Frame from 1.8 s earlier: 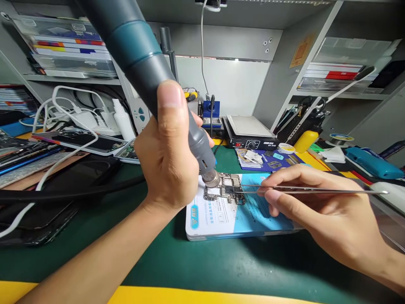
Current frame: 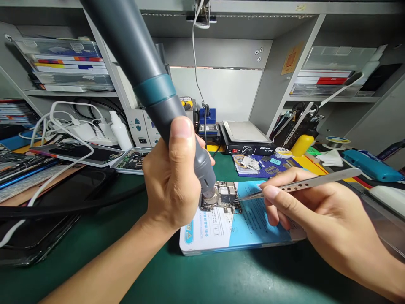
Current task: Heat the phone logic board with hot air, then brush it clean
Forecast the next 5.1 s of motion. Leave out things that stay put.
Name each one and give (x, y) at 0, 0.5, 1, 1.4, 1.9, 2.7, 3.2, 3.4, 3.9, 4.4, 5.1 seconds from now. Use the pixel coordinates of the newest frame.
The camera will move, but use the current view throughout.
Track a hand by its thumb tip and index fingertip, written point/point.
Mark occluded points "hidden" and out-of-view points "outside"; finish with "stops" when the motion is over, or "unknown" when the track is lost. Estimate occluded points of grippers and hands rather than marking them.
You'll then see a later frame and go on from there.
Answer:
grey and teal hot air gun: (166, 114) (171, 115) (164, 110) (159, 108) (162, 110) (166, 111) (168, 112) (170, 112) stops
long metal tweezers: (299, 185) (295, 187) (294, 185) (292, 187) (291, 187) (302, 193) (301, 198) (301, 198) (302, 202) (299, 204) (305, 204)
left hand: (187, 109)/(209, 150) (185, 114)/(214, 153) (176, 103)/(212, 151) (180, 112)/(205, 146) (176, 109)/(210, 148) (183, 111)/(213, 149) (187, 113)/(215, 150) (185, 115)/(215, 151) (192, 115)/(215, 151) (191, 117)/(215, 151) (187, 114)/(217, 152)
right hand: (248, 187)/(271, 224) (248, 189)/(269, 220) (247, 186)/(275, 228) (246, 185)/(269, 228) (241, 184)/(270, 230) (252, 187)/(266, 216) (259, 196)/(258, 208) (259, 197)/(257, 208) (258, 199)/(256, 210) (253, 201)/(250, 208) (259, 199)/(259, 213)

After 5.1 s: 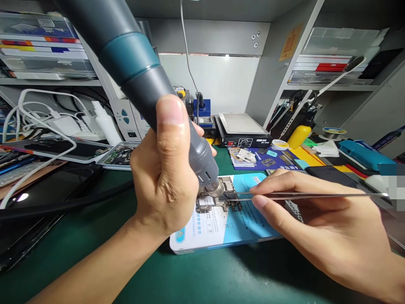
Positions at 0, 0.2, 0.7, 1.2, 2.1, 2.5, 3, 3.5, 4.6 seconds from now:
long metal tweezers: (305, 196) (306, 195) (307, 195) (296, 174) (275, 173) (275, 173) (275, 174) (275, 172) (274, 175)
left hand: (166, 90)/(208, 141) (171, 96)/(208, 138) (175, 92)/(208, 139) (149, 94)/(206, 143) (156, 92)/(199, 137) (162, 89)/(205, 140) (154, 89)/(203, 138) (163, 92)/(205, 138) (163, 87)/(204, 136)
right hand: (256, 192)/(255, 208) (257, 192)/(259, 209) (259, 191)/(255, 204) (249, 184)/(252, 186) (250, 187)/(256, 179) (250, 187)/(256, 179) (246, 184)/(253, 180) (244, 179)/(251, 178) (246, 186)/(254, 189)

